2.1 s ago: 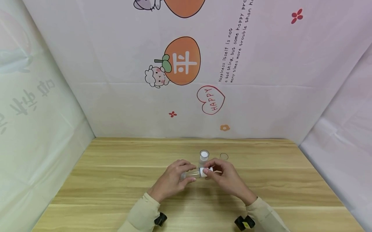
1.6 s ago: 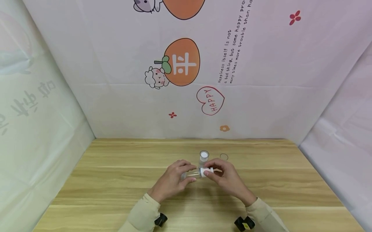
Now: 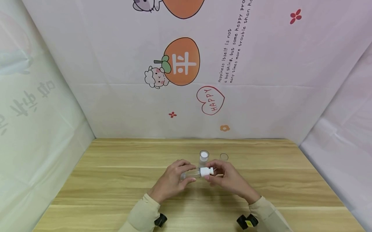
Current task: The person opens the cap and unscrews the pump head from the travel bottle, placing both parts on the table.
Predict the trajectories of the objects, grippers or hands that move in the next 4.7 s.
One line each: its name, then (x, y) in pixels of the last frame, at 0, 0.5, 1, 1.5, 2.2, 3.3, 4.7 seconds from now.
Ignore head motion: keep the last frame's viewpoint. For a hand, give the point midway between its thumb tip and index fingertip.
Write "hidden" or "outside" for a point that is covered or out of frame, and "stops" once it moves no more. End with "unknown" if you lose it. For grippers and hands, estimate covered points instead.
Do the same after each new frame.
white pump head: (206, 171) (207, 171) (207, 172) (207, 171) (207, 170) (210, 171) (214, 179)
right hand: (208, 173) (207, 172) (208, 172) (208, 170) (207, 173) (210, 171) (214, 179)

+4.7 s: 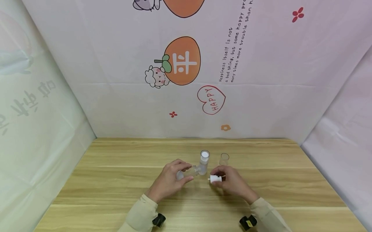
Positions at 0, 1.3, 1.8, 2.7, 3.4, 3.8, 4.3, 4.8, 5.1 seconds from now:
clear travel bottle body: (188, 172) (187, 172) (186, 172) (183, 166) (180, 163) (179, 162) stops
left hand: (197, 173) (196, 173) (196, 172) (190, 166) (187, 162) (185, 162) (183, 161) stops

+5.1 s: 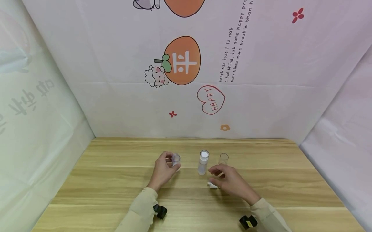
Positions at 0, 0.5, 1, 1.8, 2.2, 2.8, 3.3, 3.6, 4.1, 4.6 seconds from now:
clear travel bottle with white pump: (203, 163) (203, 163) (203, 163) (203, 163) (203, 163) (203, 163) (203, 163) (204, 163) (201, 165) (196, 168)
clear plastic cap: (204, 156) (204, 156) (204, 156) (204, 156) (204, 156) (204, 156) (204, 156) (205, 157) (206, 159) (204, 164)
left hand: (181, 160) (180, 160) (177, 163) (187, 172) (197, 171) (206, 166) (207, 164) (207, 165) (204, 167) (199, 170)

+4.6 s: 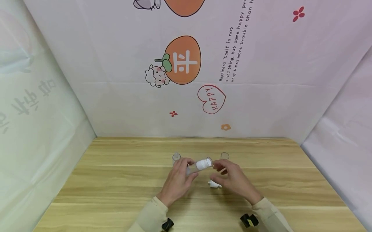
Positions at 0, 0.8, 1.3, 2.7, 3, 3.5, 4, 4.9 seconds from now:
clear plastic cap: (205, 164) (203, 170) (205, 172) stops
right hand: (214, 171) (209, 170) stops

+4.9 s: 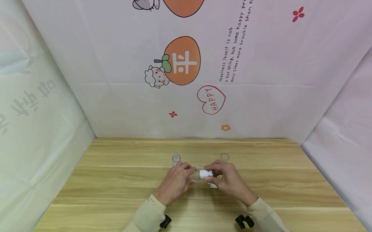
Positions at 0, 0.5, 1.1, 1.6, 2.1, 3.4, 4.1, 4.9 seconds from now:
clear plastic cap: (207, 174) (208, 173) (208, 170) (209, 173) (210, 171) (210, 173) (211, 169) (214, 169)

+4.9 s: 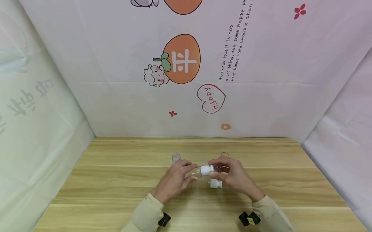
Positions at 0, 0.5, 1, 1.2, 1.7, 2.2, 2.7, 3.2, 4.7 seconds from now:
clear plastic cap: (214, 169) (216, 168) (218, 168) (219, 167) (220, 164) (221, 164) (219, 166) (216, 167) (214, 168)
right hand: (212, 170) (213, 170) (216, 170) (218, 168) (221, 164) (220, 164) (221, 165) (219, 168) (215, 169)

